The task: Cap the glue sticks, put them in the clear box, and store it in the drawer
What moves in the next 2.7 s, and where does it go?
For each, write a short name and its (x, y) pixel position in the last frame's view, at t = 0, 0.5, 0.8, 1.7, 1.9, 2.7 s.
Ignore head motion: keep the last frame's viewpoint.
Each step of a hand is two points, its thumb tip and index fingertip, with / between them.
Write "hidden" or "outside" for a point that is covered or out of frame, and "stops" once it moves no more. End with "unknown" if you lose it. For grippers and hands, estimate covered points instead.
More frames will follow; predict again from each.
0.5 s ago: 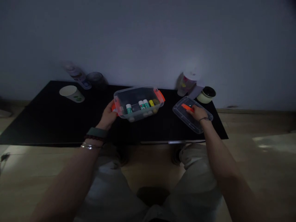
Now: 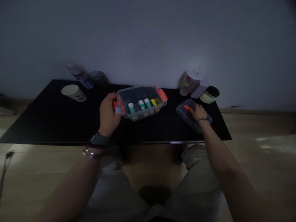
clear plastic box with orange latches: (141, 103) (138, 103) (139, 102) (126, 100) stops
green glue stick: (148, 105) (148, 105) (144, 105) (154, 116) (152, 123) (140, 133)
white glue stick cap: (147, 101) (147, 101) (143, 102) (166, 111) (160, 114) (222, 94)
left hand: (121, 104)/(119, 96) (137, 116)/(141, 112) (139, 118)/(143, 113) (147, 120)/(148, 108) (156, 126)/(156, 121) (147, 120)/(149, 135)

